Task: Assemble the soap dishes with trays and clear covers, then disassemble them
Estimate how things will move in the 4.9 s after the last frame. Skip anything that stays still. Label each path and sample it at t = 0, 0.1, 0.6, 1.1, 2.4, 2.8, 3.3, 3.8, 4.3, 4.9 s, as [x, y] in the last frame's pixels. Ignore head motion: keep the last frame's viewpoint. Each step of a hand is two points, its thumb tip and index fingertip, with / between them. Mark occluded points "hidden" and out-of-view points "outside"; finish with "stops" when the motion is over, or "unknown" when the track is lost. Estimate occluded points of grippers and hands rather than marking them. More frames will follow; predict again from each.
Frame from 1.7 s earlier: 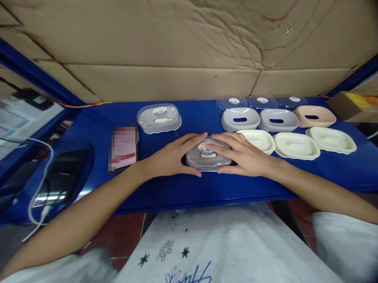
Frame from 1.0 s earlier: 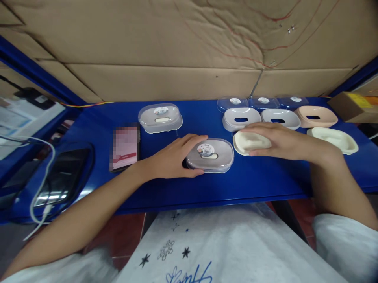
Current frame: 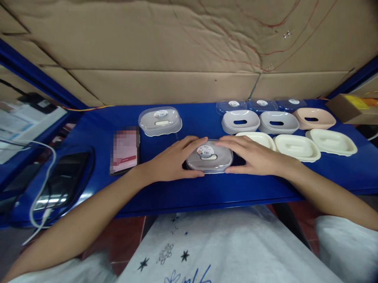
clear cover with sticker: [161, 117] [161, 117] [159, 115] [157, 106] stops
gray slotted soap dish: [161, 123] [161, 123] [160, 120] [157, 112] stops
gray soap box with clear lid: [210, 156] [209, 154] [200, 123] [193, 110] stops
cream base tray: [258, 141] [258, 141] [258, 141] [258, 141] [215, 160] [208, 154] [212, 166] [211, 168] [212, 168] [210, 171]
gray slotted soap dish: [240, 122] [240, 122] [240, 122] [240, 122] [226, 132] [219, 146] [213, 152] [213, 154] stops
left hand: [203, 175]/[209, 138] [203, 173]/[207, 137] [181, 133]/[170, 121] [180, 134]/[173, 119] [201, 175]/[209, 149] [202, 166]/[197, 129] [206, 174]/[205, 136] [205, 173]/[208, 137] [206, 178]/[209, 140] [208, 179]/[210, 141]
right hand: [226, 171]/[213, 145] [225, 167]/[213, 142] [212, 134]/[204, 122] [218, 112]/[208, 104] [232, 147]/[227, 126] [226, 160]/[220, 135] [221, 168]/[214, 141] [222, 167]/[210, 145] [235, 130]/[236, 111] [240, 125]/[240, 108]

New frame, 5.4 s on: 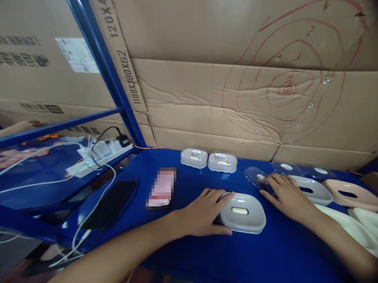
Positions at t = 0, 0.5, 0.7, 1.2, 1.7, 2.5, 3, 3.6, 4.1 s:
clear cover with sticker: [258, 178] [265, 193] [263, 192] [262, 191] [252, 217] [245, 215] [242, 214] [242, 211] [242, 211]
left hand: [235, 240]/[237, 194] [232, 237]/[237, 194] [230, 236]/[236, 195] [231, 238]/[235, 190] [230, 236]/[230, 182] [235, 243]/[236, 189] [235, 241]/[239, 192] stops
right hand: [261, 190]/[260, 182] [264, 205]/[260, 190] [263, 208]/[258, 188] [263, 207]/[258, 187] [265, 239]/[247, 213] [254, 241]/[238, 212] [247, 243]/[236, 212] [281, 205]/[268, 182] unknown

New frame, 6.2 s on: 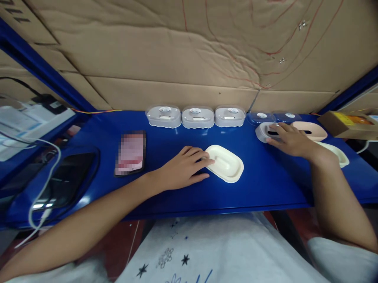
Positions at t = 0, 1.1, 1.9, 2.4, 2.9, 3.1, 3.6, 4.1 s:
cream base tray: [224, 164] [215, 163] [216, 170] [216, 170] [216, 171] [218, 176] hidden hidden
gray slotted soap dish: [270, 133] [230, 147] [216, 157] [216, 158] [216, 158] [218, 162] [221, 170] [232, 162]
clear cover with sticker: [262, 117] [262, 117] [262, 117] [261, 119] [261, 132] [244, 146] [222, 164] [233, 157]
left hand: [209, 176]/[213, 164] [206, 176]/[208, 143] [209, 175]/[210, 143] [208, 174]/[209, 145] [207, 175]/[208, 142] [208, 181]/[207, 135] [212, 190]/[213, 147] [213, 186]/[213, 144]
right hand: [265, 139]/[266, 127] [241, 161]/[240, 138] [229, 171]/[220, 148] [258, 129]/[259, 116] [254, 143]/[253, 125] [243, 163]/[235, 137] [225, 185]/[212, 160] [238, 174]/[225, 152]

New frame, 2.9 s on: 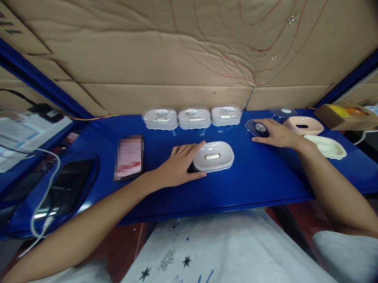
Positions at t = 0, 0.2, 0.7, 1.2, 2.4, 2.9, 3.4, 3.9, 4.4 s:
gray slotted soap dish: [213, 156] [216, 161] [219, 168] [230, 160] [255, 115] stops
clear cover with sticker: [258, 128] [240, 143] [219, 162] [230, 154] [256, 111] stops
cream base tray: [327, 147] [327, 147] [327, 147] [327, 147] hidden hidden [291, 148] [231, 176] [220, 170]
peach slotted soap dish: [304, 125] [304, 125] [304, 125] [304, 125] [304, 125] [293, 125] [283, 124] [283, 126] [257, 135]
left hand: [206, 174]/[206, 141] [207, 180]/[204, 135] [211, 188]/[211, 145] [213, 184]/[210, 143] [211, 183]/[217, 153] [211, 183]/[217, 155] [211, 183]/[215, 158] [210, 182]/[218, 158] [210, 190]/[211, 158]
right hand: [252, 139]/[250, 122] [241, 160]/[232, 135] [224, 183]/[210, 159] [237, 172]/[222, 150] unknown

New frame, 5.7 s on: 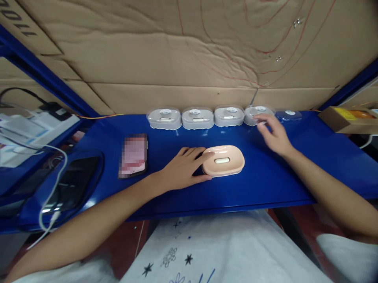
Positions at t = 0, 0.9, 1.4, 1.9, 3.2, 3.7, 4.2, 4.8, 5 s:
peach slotted soap dish: [223, 160] [223, 160] [224, 160] [223, 161] [226, 163] [273, 142] [280, 133] [293, 118] [293, 118]
clear cover with sticker: [288, 116] [277, 133] [252, 140] [225, 157] [227, 157] [275, 137] [282, 128] [295, 113] [295, 113]
left hand: [211, 177]/[214, 154] [210, 176]/[213, 154] [210, 176]/[214, 148] [210, 176]/[212, 143] [210, 177]/[215, 146] [210, 176]/[217, 150] [210, 176]/[217, 153] [185, 138]/[180, 119] [180, 135]/[177, 116]
right hand: [258, 124]/[253, 118] [268, 130]/[271, 123] [249, 152]/[244, 130] [232, 176]/[221, 153] [227, 180]/[216, 156] [279, 147]/[274, 132] unknown

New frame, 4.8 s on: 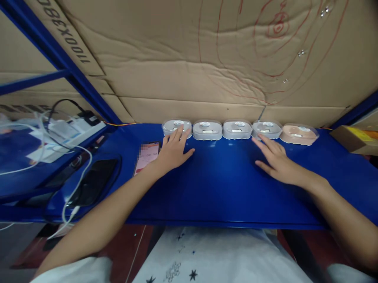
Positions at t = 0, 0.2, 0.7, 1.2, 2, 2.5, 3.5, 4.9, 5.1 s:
clear cover with sticker: [177, 126] [176, 124] [184, 143] [212, 166] [180, 131] stops
gray slotted soap dish: [176, 130] [177, 129] [184, 148] [211, 174] [203, 169] [205, 159] [180, 145] stops
cream base tray: hidden hidden hidden [209, 185] [201, 182] [205, 182] [195, 172] [188, 162] [187, 163]
gray soap box with clear lid: [207, 130] [207, 130] [207, 130] [207, 130] [207, 130] [207, 130] [207, 130] [225, 168] [225, 176]
left hand: [194, 147]/[191, 129] [190, 144]/[188, 127] [189, 156]/[189, 137] [210, 185]/[216, 152] [202, 171]/[206, 148] [204, 176]/[208, 145] [201, 186]/[201, 156] [200, 169]/[205, 147] [207, 182]/[212, 148]
right hand: [258, 160]/[253, 138] [249, 173]/[242, 150] [248, 170]/[241, 148] [220, 197]/[224, 154] [222, 184]/[215, 160] [220, 186]/[221, 153] [221, 189]/[212, 179] [226, 183]/[223, 160] [228, 192]/[222, 167]

